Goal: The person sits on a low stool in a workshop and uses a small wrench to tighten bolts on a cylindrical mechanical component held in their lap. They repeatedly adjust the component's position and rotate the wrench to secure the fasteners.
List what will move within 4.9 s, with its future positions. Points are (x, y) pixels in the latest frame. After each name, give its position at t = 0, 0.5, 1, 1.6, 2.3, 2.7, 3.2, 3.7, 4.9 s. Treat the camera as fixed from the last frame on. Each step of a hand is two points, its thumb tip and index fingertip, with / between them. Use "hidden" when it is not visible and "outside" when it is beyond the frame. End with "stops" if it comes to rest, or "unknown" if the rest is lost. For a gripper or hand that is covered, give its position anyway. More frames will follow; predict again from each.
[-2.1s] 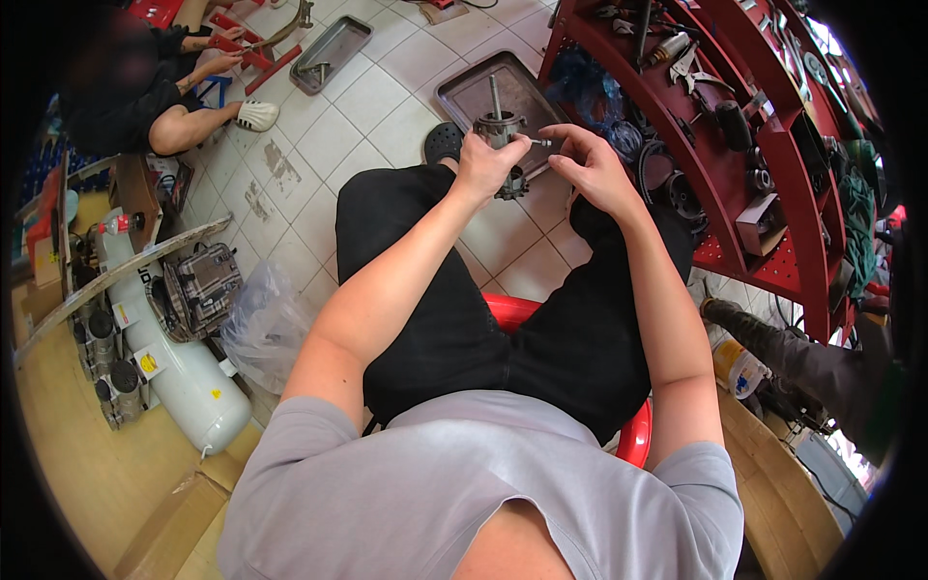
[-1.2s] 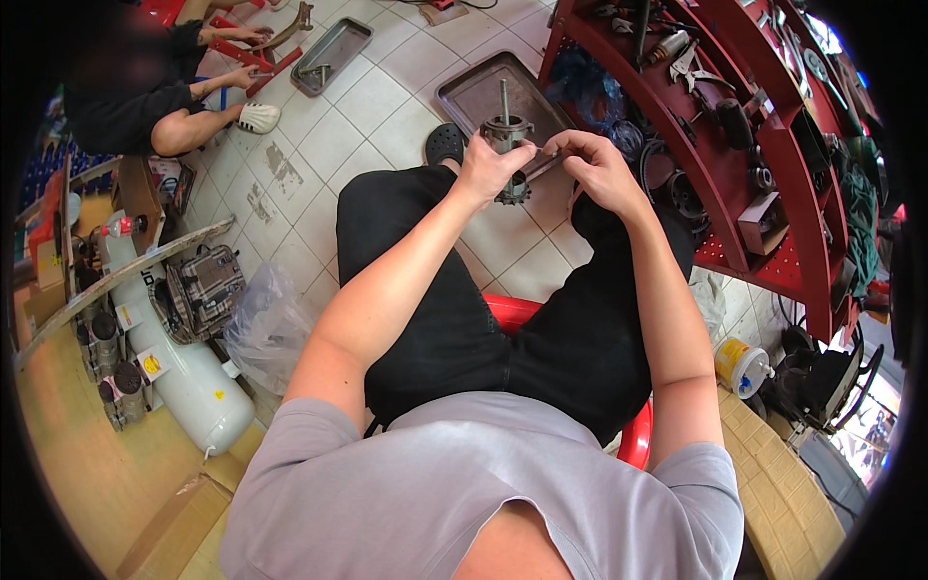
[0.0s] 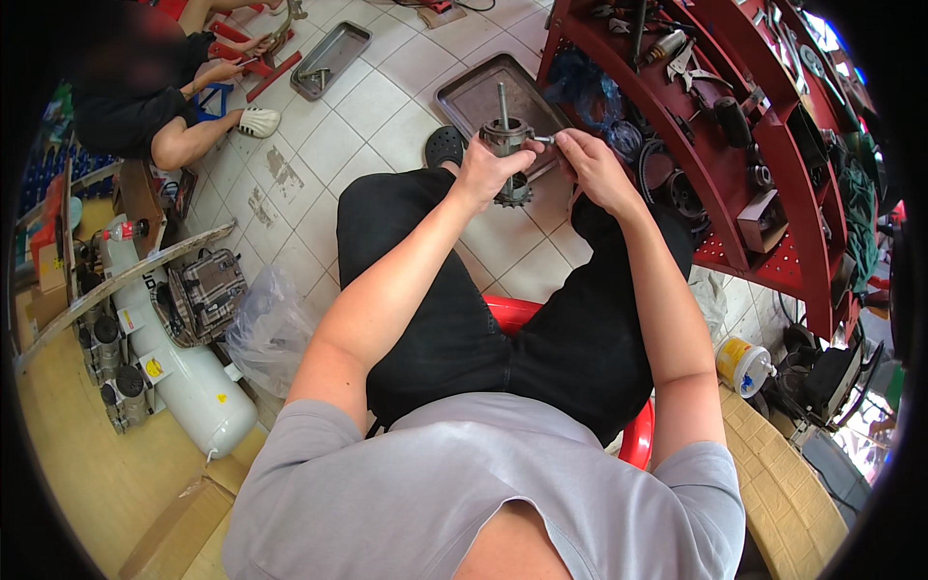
small silver socket wrench: (545, 139) (539, 148) (547, 137) (547, 126) (544, 124) (551, 119) (552, 121) (546, 126) (545, 128)
left hand: (531, 156)/(534, 139) (521, 147)/(529, 136) (523, 148)/(531, 139) (518, 146)/(522, 128) (513, 140)/(512, 121) stops
right hand: (557, 135)/(549, 154) (552, 147)/(547, 146) (559, 141)/(557, 138) stops

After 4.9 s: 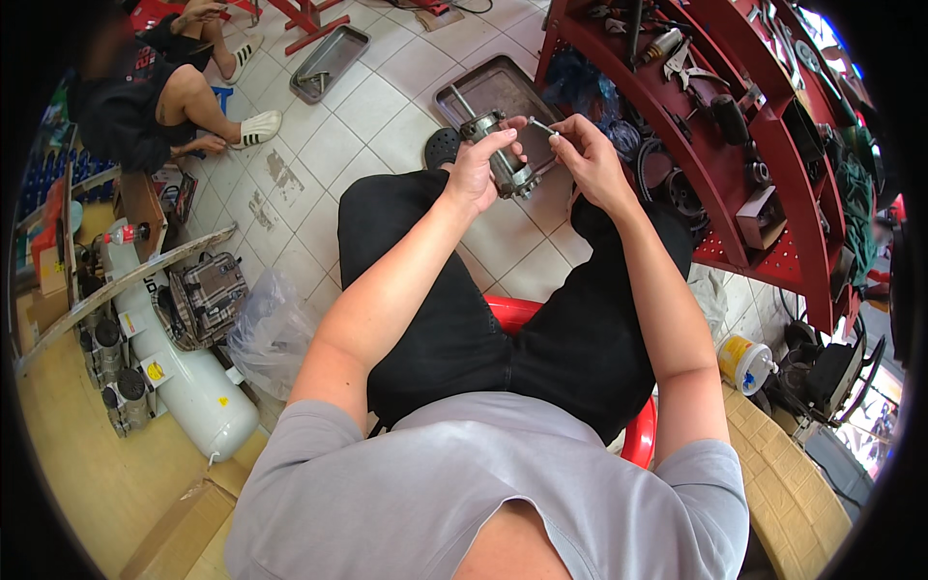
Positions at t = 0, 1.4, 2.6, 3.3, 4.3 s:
cylindrical metal component with gear and shaft: (499, 154) (503, 158) (514, 156) (492, 124) (470, 88)
small silver socket wrench: (544, 128) (532, 143) hidden hidden hidden
left hand: (510, 133)/(507, 121) (518, 133)/(516, 136) (540, 153)/(528, 135) (502, 86)/(495, 96) (457, 53)/(467, 66)
right hand: (551, 139)/(553, 135) (531, 143)/(531, 149) (554, 128)/(537, 150) (530, 136)/(527, 149) (520, 161)/(521, 160)

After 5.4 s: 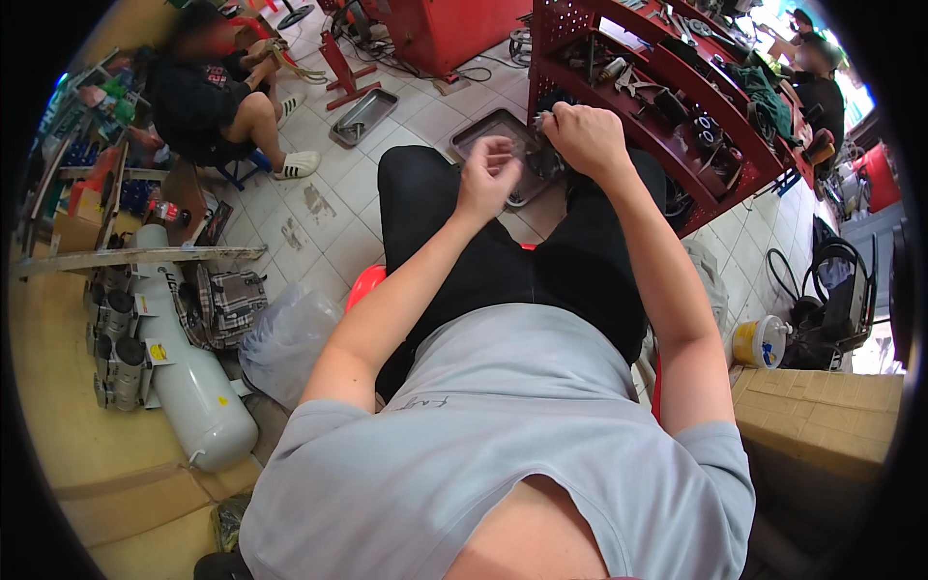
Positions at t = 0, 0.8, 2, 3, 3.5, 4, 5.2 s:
cylindrical metal component with gear and shaft: (544, 145) (547, 128) (541, 133) (550, 116) (556, 117) (563, 160) (573, 184)
left hand: (516, 162)/(506, 143) (463, 94)/(462, 85) (426, 71)/(401, 56) (429, 51)/(427, 44) (596, 156)/(567, 79) (593, 180)/(578, 107) (577, 185)/(566, 101)
right hand: (546, 116)/(565, 126) (552, 92)/(572, 99) (546, 97)/(575, 103) (562, 72)/(583, 77) (562, 81)/(590, 88) (563, 129)/(594, 136) (584, 147)/(605, 145)

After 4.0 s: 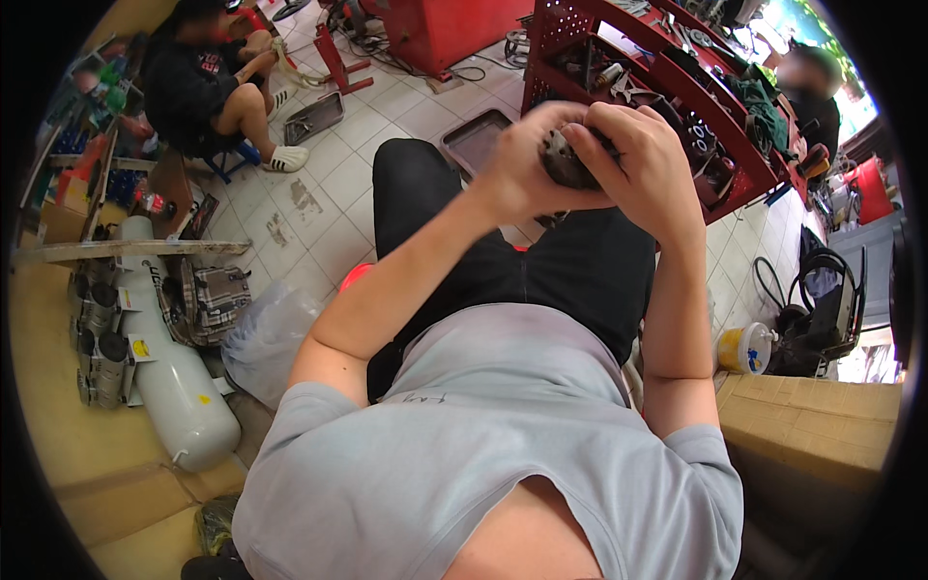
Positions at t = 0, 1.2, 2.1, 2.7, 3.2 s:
cylindrical metal component with gear and shaft: (568, 162) (579, 187) stops
left hand: (596, 184)/(585, 110) (582, 188)/(576, 103) (589, 209)/(588, 145) (586, 199)/(588, 143) (542, 134)/(544, 95)
right hand: (572, 131)/(601, 140) (593, 150)/(612, 149) stops

